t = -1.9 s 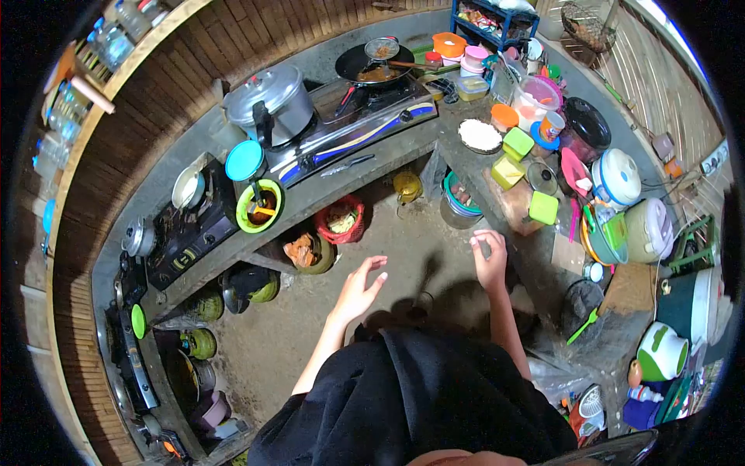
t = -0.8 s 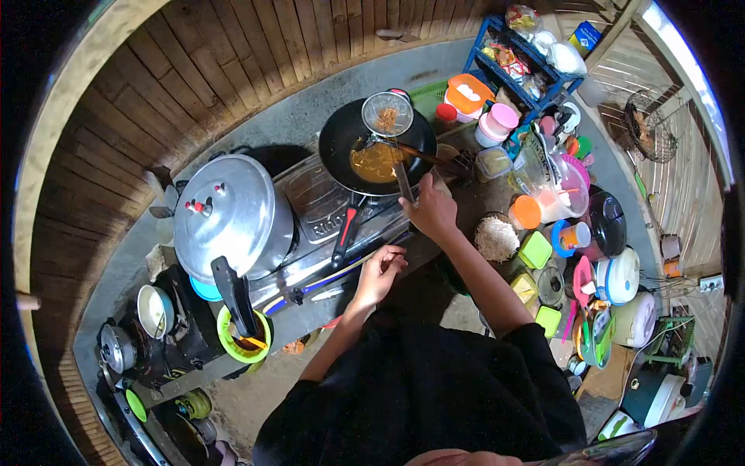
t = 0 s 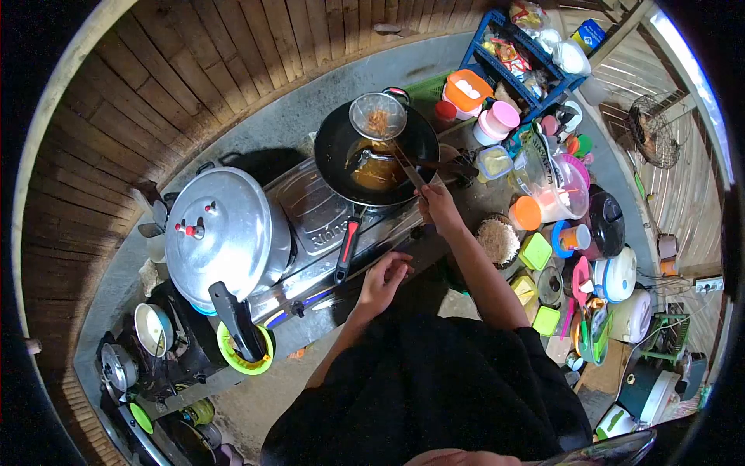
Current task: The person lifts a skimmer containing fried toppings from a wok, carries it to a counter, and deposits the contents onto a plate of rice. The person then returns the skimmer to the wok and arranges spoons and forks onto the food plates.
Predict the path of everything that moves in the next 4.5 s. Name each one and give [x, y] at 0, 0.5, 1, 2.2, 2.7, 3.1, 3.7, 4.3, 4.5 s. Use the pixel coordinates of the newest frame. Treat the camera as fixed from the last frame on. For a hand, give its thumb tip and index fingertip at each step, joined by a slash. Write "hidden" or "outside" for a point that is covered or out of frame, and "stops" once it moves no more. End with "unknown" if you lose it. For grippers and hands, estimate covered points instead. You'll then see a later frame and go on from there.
wire mesh skimmer: [378, 118] [375, 126] [391, 133] outside outside outside outside outside outside
left hand: [404, 263]/[408, 256] [419, 272]/[424, 264] [439, 283]/[443, 277] outside outside outside outside outside outside
right hand: [422, 182]/[414, 190] [437, 202]/[430, 215] [463, 225]/[455, 238] outside outside outside outside outside outside

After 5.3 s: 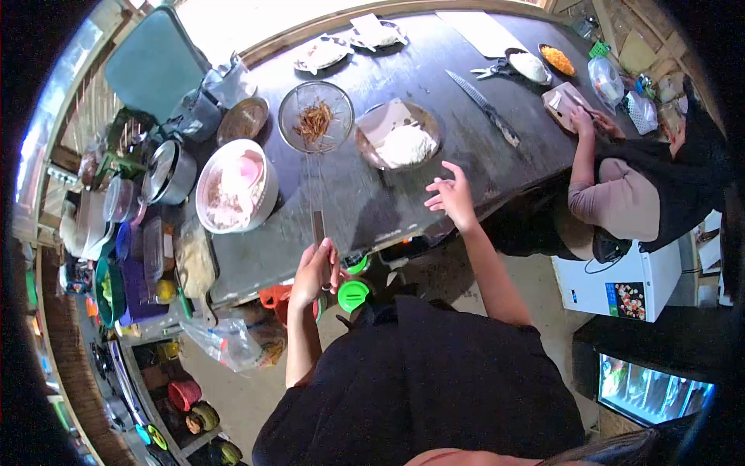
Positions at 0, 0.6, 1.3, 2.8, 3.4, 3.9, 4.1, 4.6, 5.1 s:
wire mesh skimmer: [315, 118] [344, 84] [365, 106] [373, 108] stops
left hand: [324, 235]/[331, 254] [341, 194]/[345, 215] [361, 210]/[362, 230] [354, 214]/[352, 227] [352, 215]/[350, 225] stops
right hand: [437, 177]/[443, 160] [435, 130]/[430, 116] stops

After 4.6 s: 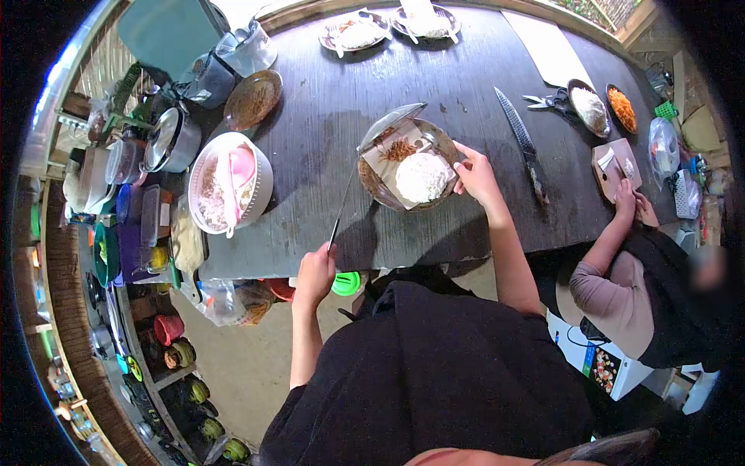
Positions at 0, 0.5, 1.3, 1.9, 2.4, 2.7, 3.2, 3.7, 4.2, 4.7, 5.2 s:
wire mesh skimmer: [391, 126] [389, 126] [389, 128] [390, 125] [391, 127] [390, 125] [392, 128] [392, 127] [359, 109] [322, 103] [303, 101]
left hand: [334, 245]/[332, 249] [333, 245]/[332, 250] [334, 244]/[331, 249] [334, 242]/[332, 246] [333, 242]/[331, 245] [332, 241]/[329, 245] [333, 243]/[331, 245] [332, 242]/[330, 246] [333, 248]/[333, 268] [314, 245]/[317, 265] [308, 245]/[312, 265]
right hand: [456, 162]/[453, 140] [456, 162]/[452, 140] [457, 162]/[453, 141] [457, 162]/[453, 140] [456, 162]/[454, 140] [456, 162]/[453, 141] [456, 162]/[453, 140] [456, 162]/[453, 141] [454, 164]/[455, 152] [449, 160]/[446, 159] [461, 159]/[457, 159]

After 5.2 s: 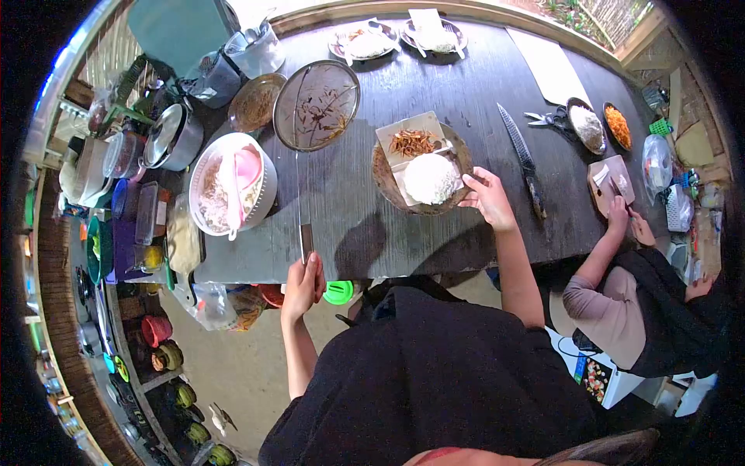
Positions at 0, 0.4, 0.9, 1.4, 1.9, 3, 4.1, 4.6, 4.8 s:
wire mesh skimmer: [317, 106] [307, 106] [309, 110] [299, 115] [246, 128] [152, 387] [122, 340] [117, 326] [115, 331]
paper-lined plate of rice: [423, 167] [423, 160] [407, 159] [413, 139] stops
left hand: [313, 251]/[317, 271] [310, 251]/[314, 272] [311, 255]/[316, 277] [311, 261]/[317, 283] [314, 288]/[330, 309] [208, 400]/[216, 407] [196, 366]/[202, 367] stops
right hand: [466, 172]/[462, 172] [466, 169]/[462, 169] [449, 160]/[444, 161] [458, 171]/[462, 160] [474, 162]/[470, 153] [351, 242]/[348, 235] [234, 47]/[236, 46] [236, 52]/[239, 51] [232, 44]/[234, 45]

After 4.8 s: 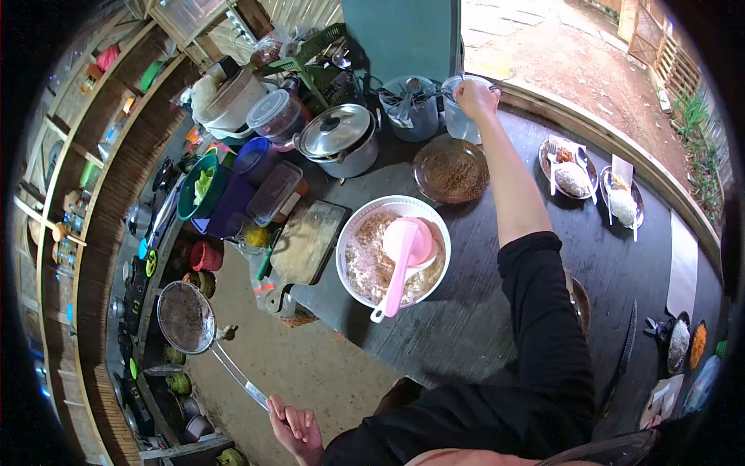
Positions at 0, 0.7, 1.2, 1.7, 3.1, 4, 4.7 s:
wire mesh skimmer: [186, 317] [183, 325] [179, 323] [180, 323] [209, 382] [232, 421] [246, 454]
metal fork: hidden hidden [465, 90] [475, 166] [466, 447] outside outside
left hand: [264, 402]/[277, 412] [262, 408]/[278, 417] [260, 406]/[277, 415] [263, 410]/[276, 424] [287, 452]/[297, 464] outside outside
right hand: [457, 91]/[457, 92] [468, 98]/[466, 94] [474, 71]/[474, 76] [535, 103]/[527, 106] [465, 458]/[459, 445] outside outside

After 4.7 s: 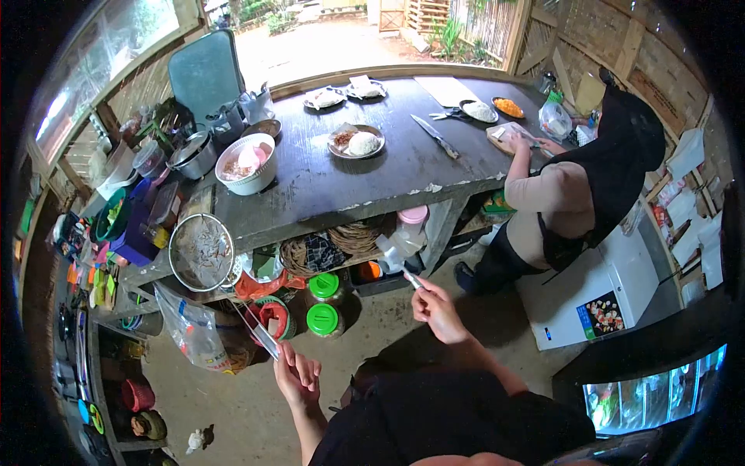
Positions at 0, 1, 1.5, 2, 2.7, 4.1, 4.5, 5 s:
wire mesh skimmer: [201, 252] [252, 302] [199, 241] [204, 203] [200, 218] outside [91, 438] [60, 391]
metal fork: [399, 264] [434, 287] [372, 205] [393, 137] [381, 131] hidden hidden hidden
left hand: [272, 344]/[289, 357] [331, 381]/[346, 392] [267, 331]/[282, 344] [275, 274]/[291, 278] [294, 269]/[313, 271] outside [121, 453]/[124, 453] [80, 413]/[82, 414]
right hand: [420, 287]/[408, 273] [459, 307]/[454, 312] [395, 223]/[393, 232] [401, 141]/[402, 144] [384, 132]/[389, 126] [154, 402]/[148, 397] [115, 412]/[111, 408] [89, 389]/[88, 386]

